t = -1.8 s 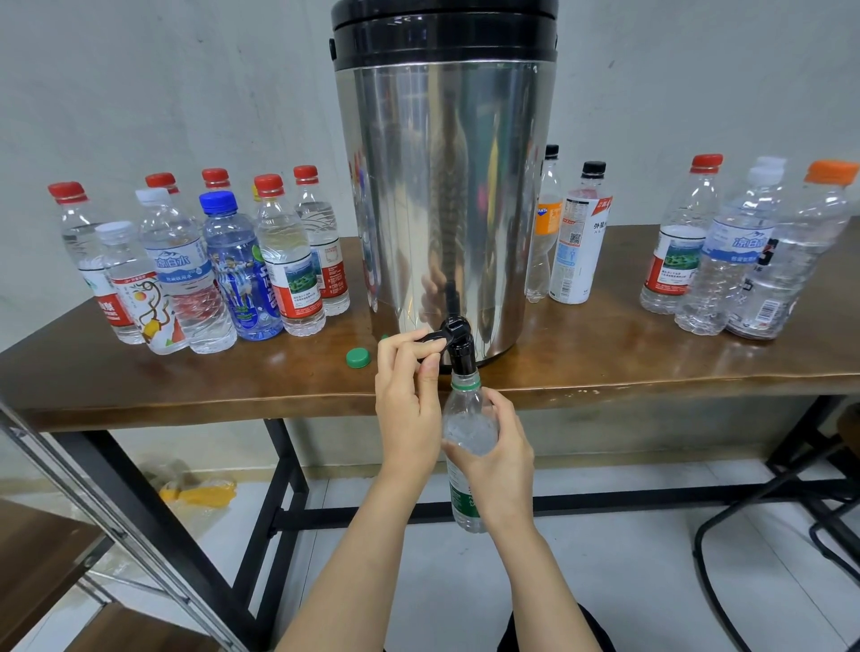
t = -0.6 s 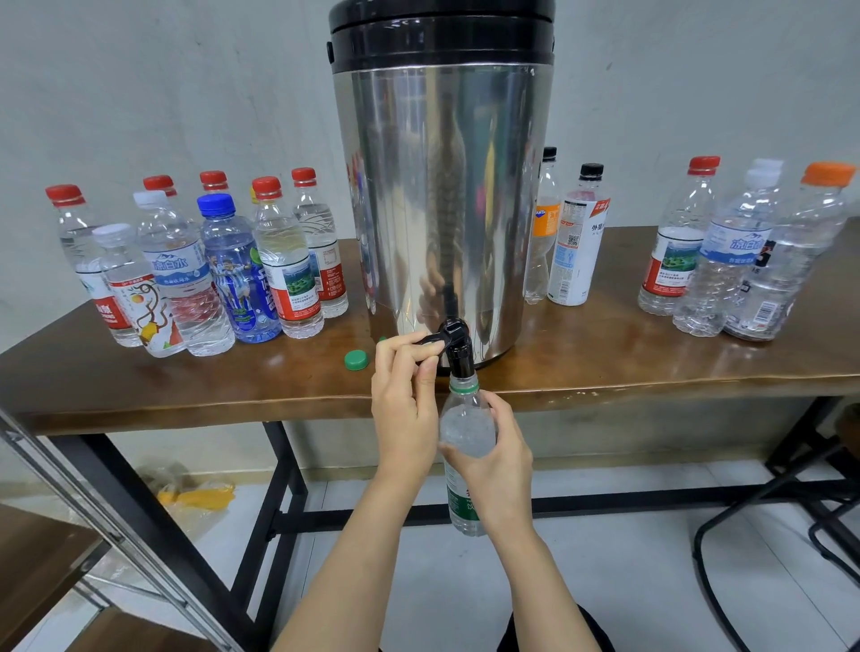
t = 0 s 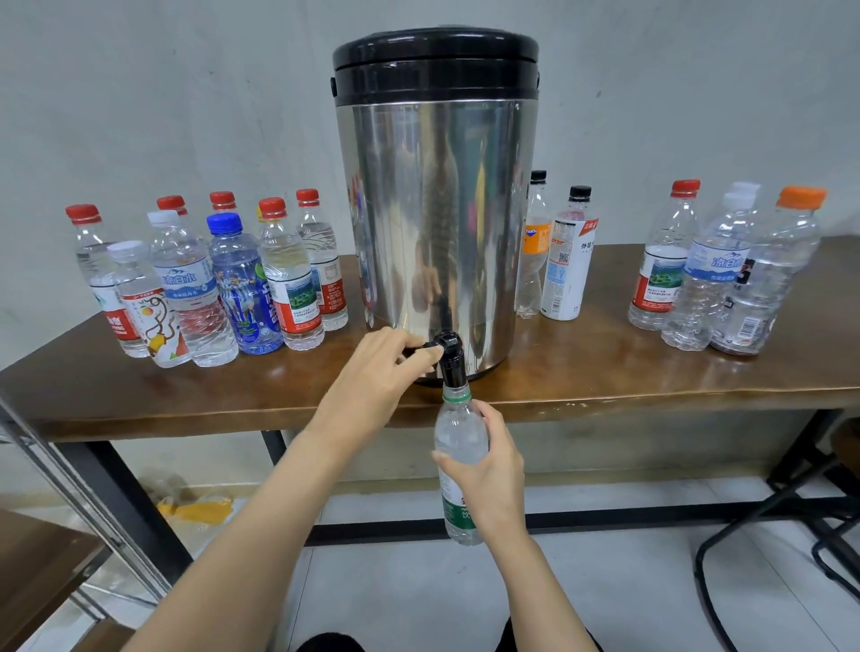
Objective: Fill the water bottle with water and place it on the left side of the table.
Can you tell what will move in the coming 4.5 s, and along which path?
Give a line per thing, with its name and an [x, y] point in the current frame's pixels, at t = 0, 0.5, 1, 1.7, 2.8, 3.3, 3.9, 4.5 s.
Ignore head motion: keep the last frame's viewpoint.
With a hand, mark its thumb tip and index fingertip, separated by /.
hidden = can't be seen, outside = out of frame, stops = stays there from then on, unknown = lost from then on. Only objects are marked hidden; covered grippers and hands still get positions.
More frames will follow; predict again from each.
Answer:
clear bottle with green and white label: [462, 464] [462, 464] [457, 485] [394, 482] [323, 468] [297, 451] [236, 333] [128, 325]
green bottle cap: [351, 371] [351, 371] [351, 371] [337, 378] [279, 361] [252, 341] [208, 226] [78, 235]
black dispenser tap lever: [423, 350] [448, 331] [442, 324] stops
left hand: [414, 361]/[430, 344] [449, 325]/[467, 316] [353, 370]/[347, 347] [348, 374]/[348, 361] [308, 323]/[330, 312] [285, 307]/[305, 287] [286, 365]/[222, 309] [184, 346]/[94, 312]
right hand: [432, 452]/[468, 402] [431, 455]/[468, 402] [426, 480]/[460, 427] [361, 478]/[397, 407] [287, 446]/[327, 364] [274, 438]/[299, 356] [239, 303]/[268, 258] [287, 367]/[306, 349]

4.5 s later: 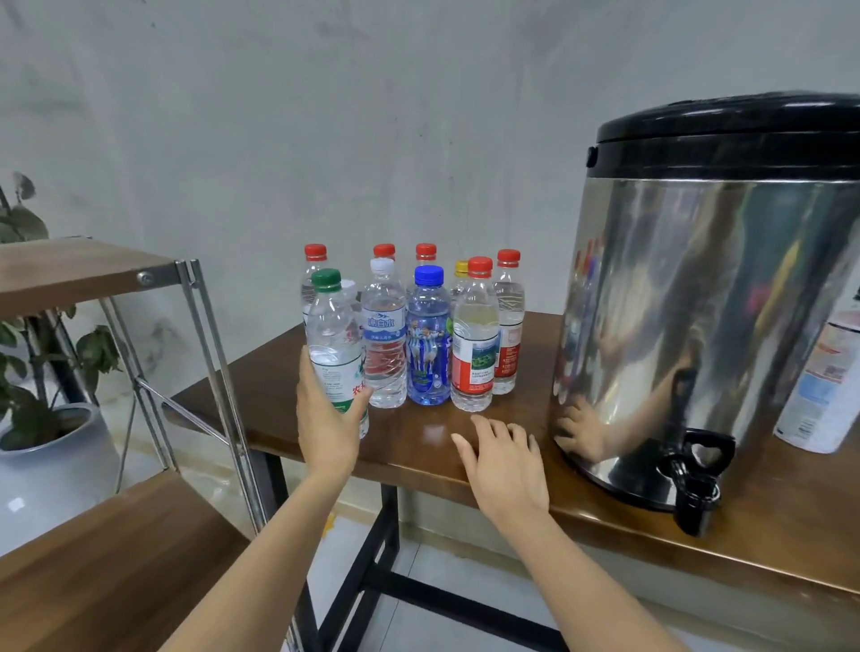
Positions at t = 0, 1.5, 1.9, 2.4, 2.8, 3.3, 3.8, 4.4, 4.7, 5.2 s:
clear bottle with green and white label: [337, 363] [310, 352] stops
green bottle cap: [327, 280] [286, 264] stops
white bottle cap: outside outside outside outside outside outside outside outside [800, 494] [723, 547]
left hand: [372, 389]/[311, 344] [427, 449]/[428, 422] [686, 588]/[683, 582] outside outside outside outside outside [831, 492]/[850, 448] [737, 547]/[749, 519]
right hand: [460, 433]/[476, 415] [477, 538]/[474, 509] [722, 603]/[703, 589] outside outside outside outside outside [728, 611]/[802, 507] [634, 643]/[713, 536]

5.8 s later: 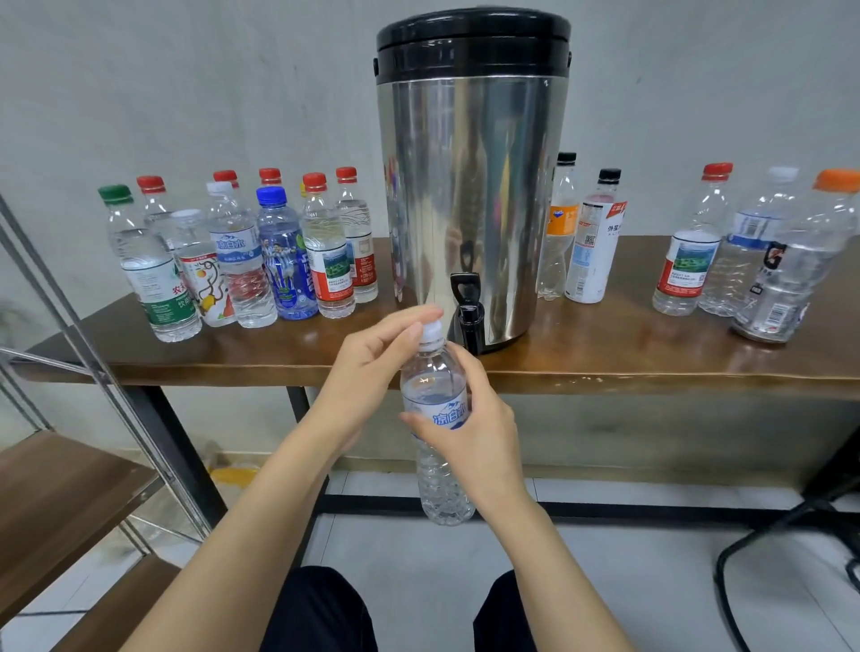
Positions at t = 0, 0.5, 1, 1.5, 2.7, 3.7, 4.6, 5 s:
clear bottle with light blue label: [438, 428] [450, 416] [512, 426] [483, 423] [475, 420] stops
white bottle cap: [430, 332] [367, 312] [385, 332] hidden hidden [389, 334] stops
black dispenser tap lever: [465, 288] [465, 288] [465, 288] [465, 288] [465, 293] [455, 322] [449, 314] [448, 315]
left hand: [423, 327]/[441, 313] [384, 303]/[377, 293] [400, 327]/[397, 324] [401, 285]/[411, 277] [471, 301]/[469, 281] [476, 329]/[464, 334] [441, 323]/[454, 325] [442, 324]/[455, 326]
right hand: [398, 416]/[447, 343] [415, 406]/[463, 341] [486, 410]/[528, 367] [458, 410]/[498, 362] [451, 404]/[490, 354] stops

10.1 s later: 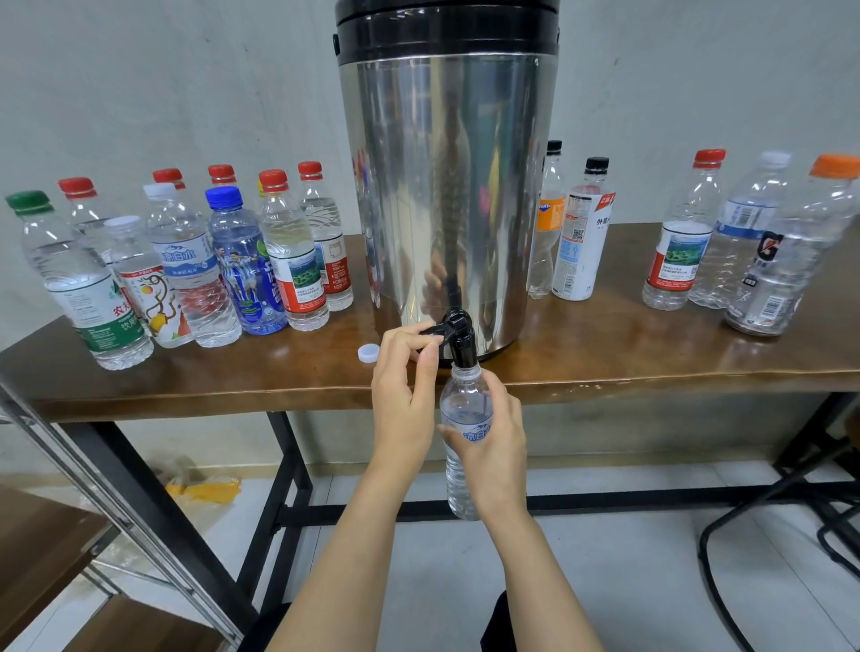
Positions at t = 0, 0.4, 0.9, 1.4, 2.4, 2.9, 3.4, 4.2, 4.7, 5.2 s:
black dispenser tap lever: [434, 329] [433, 330] [433, 330] [434, 329] [434, 330] [433, 330] [435, 336] [439, 329] [456, 303] [454, 300]
left hand: [430, 343]/[444, 343] [430, 344]/[444, 341] [429, 343]/[444, 343] [429, 344]/[443, 341] [430, 345]/[444, 342] [429, 343]/[443, 342] [442, 350]/[435, 339] [430, 347]/[440, 338] [468, 294]/[478, 289] [364, 320]/[361, 304]

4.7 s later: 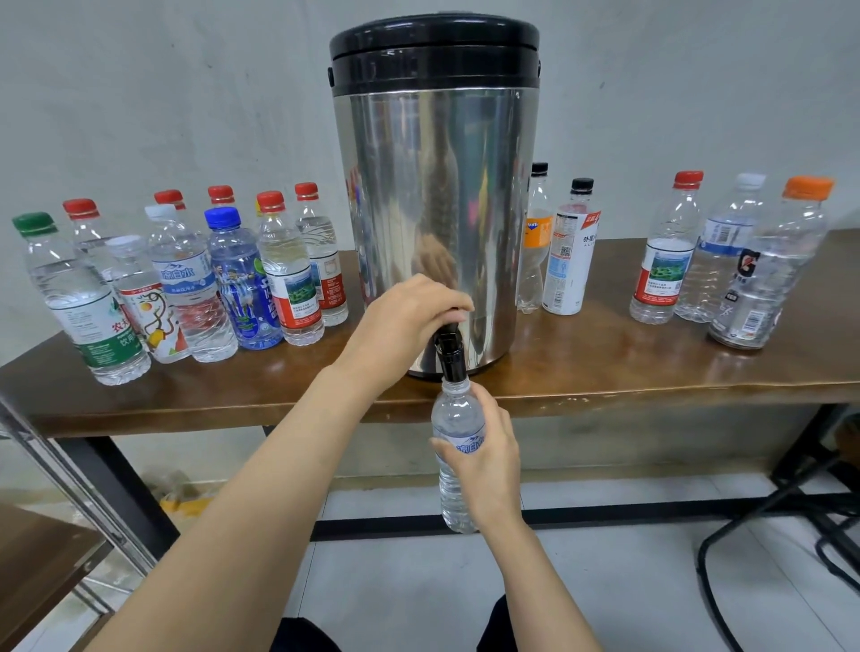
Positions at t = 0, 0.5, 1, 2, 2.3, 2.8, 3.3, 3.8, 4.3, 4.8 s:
clear bottle with light blue label: [458, 450] [463, 458] [465, 477] [348, 472] [326, 470] [292, 442] [273, 344] [199, 323] [152, 312] [138, 301]
white bottle cap: [361, 368] [361, 368] [369, 375] [297, 373] [280, 364] [241, 343] [235, 234] [166, 235] [115, 233] [103, 229]
left hand: [457, 312]/[466, 306] [357, 336]/[355, 320] [368, 369]/[372, 359] [333, 350]/[334, 325] [304, 337]/[331, 320] [276, 309]/[267, 289] [274, 362]/[238, 315] [239, 350]/[178, 315] [202, 348]/[114, 319] [187, 356]/[107, 322]
right hand: [433, 441]/[466, 384] [438, 450]/[468, 391] [438, 470]/[468, 405] [310, 458]/[338, 359] [292, 455]/[319, 358] [261, 435]/[284, 338] [246, 334]/[277, 245] [248, 319]/[263, 283] [275, 360]/[293, 337] [274, 361]/[292, 340]

